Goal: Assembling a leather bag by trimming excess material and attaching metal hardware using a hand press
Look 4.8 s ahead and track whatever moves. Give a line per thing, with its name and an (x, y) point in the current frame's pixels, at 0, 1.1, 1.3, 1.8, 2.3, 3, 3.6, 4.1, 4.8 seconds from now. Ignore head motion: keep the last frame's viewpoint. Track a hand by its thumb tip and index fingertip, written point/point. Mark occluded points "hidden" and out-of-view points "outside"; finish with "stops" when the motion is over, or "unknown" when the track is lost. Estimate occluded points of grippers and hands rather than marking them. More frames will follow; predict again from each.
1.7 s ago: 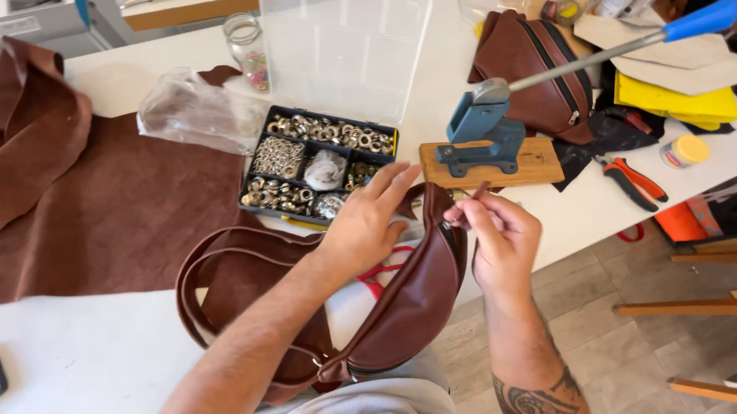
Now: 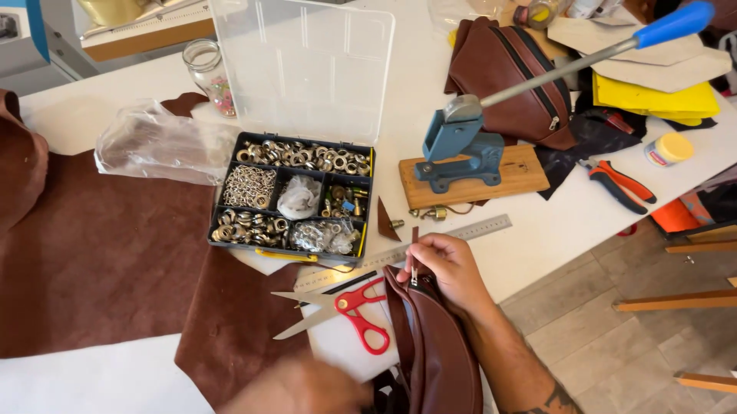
brown leather waist bag with strap: (435, 345) (425, 347) (426, 344) (424, 347) (423, 393) outside outside outside outside
clear-lidded hardware organizer box: (295, 195) (302, 182) (310, 147) (320, 101) stops
red-handled scissors: (342, 306) (342, 306) (342, 306) (342, 306) (342, 306) (369, 360) (130, 251) (127, 262) (127, 262)
left hand: (356, 412)/(367, 397) (323, 241)/(329, 204) (336, 197)/(340, 161) (381, 261)/(371, 214) outside/(390, 382) (355, 360)/(371, 339) (117, 272)/(114, 242) (443, 231)/(461, 226) (443, 186)/(436, 166)
right hand: (412, 248)/(409, 261) (419, 250)/(412, 259) (418, 250)/(413, 256) (420, 249)/(418, 259) (435, 285)/(431, 301) (521, 351)/(512, 363) outside outside outside

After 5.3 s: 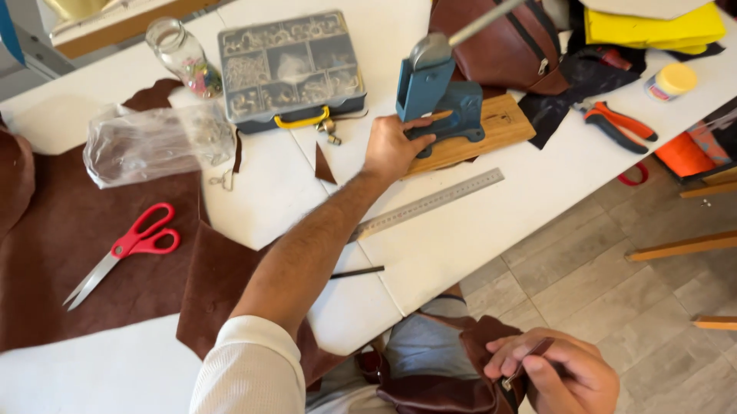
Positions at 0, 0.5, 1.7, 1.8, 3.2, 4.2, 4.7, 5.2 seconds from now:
brown leather waist bag with strap: (458, 380) outside outside outside outside outside outside outside
blue hand press on wooden base: (447, 109) (264, 238) (237, 306) stops
left hand: (433, 136)/(429, 122) (264, 257)/(236, 243) outside outside (195, 402)/(197, 404) (205, 407)/(207, 410) outside (192, 379)/(198, 392)
right hand: (529, 354)/(514, 368) (516, 374)/(504, 390) outside unknown

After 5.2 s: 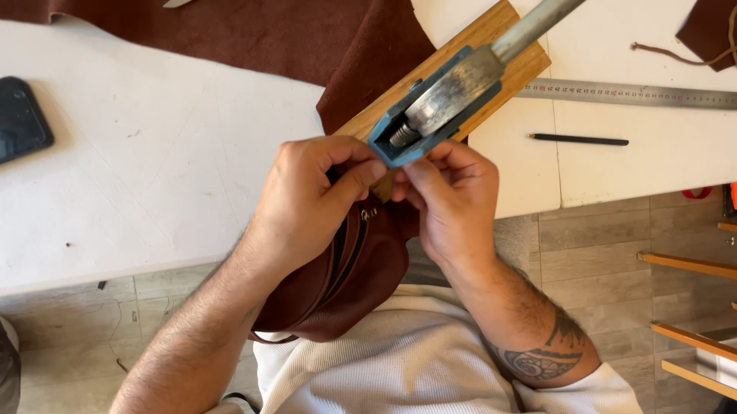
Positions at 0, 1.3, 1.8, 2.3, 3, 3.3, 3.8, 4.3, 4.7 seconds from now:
brown leather waist bag with strap: (340, 276) (337, 280) (338, 284) (340, 288) (344, 289) (344, 289) (343, 293) stops
left hand: (376, 166)/(379, 185) (367, 158)/(374, 155) (365, 156)/(370, 149) (369, 159)/(373, 154) (378, 170)/(380, 159) (377, 174)/(380, 164) (385, 190)/(386, 176) (382, 205)/(386, 202) (389, 197)/(393, 196)

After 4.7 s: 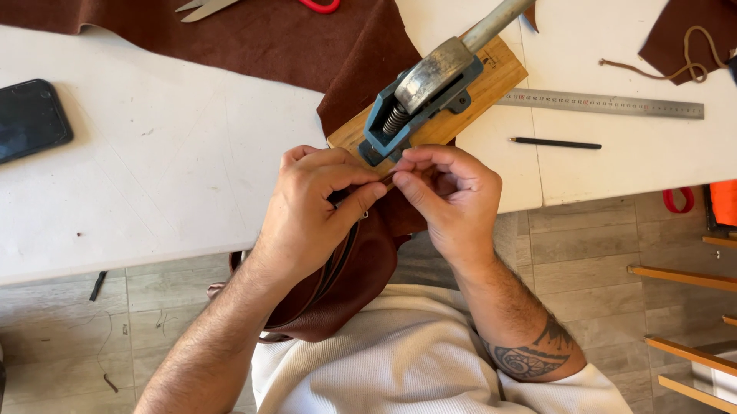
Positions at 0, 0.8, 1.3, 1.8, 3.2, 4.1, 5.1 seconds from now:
brown leather waist bag with strap: (341, 279) (337, 280) (336, 274) (340, 261) (220, 167) (210, 175) (208, 177)
left hand: (382, 185)/(385, 185) (372, 177)/(375, 185) (372, 170)/(375, 176) (335, 271)/(300, 190) (269, 114)/(327, 83) (361, 148)/(338, 155) (361, 146)/(334, 154)
right hand: (391, 174)/(404, 155) (386, 181)/(399, 158) (387, 166)/(400, 149) (397, 163)/(411, 159) (394, 146)/(409, 149) (390, 142)/(402, 140) (395, 147)/(402, 140)

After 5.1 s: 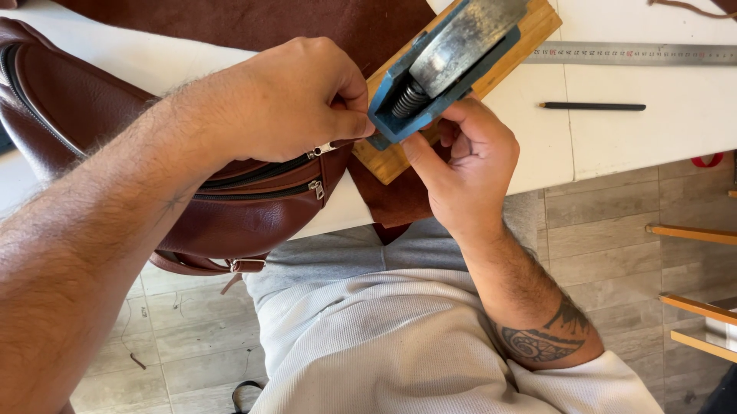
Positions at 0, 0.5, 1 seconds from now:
blue hand press on wooden base: (449, 71) (449, 71) (431, 81)
left hand: (367, 127)/(336, 139) (364, 123)/(338, 135) (360, 128)/(352, 124)

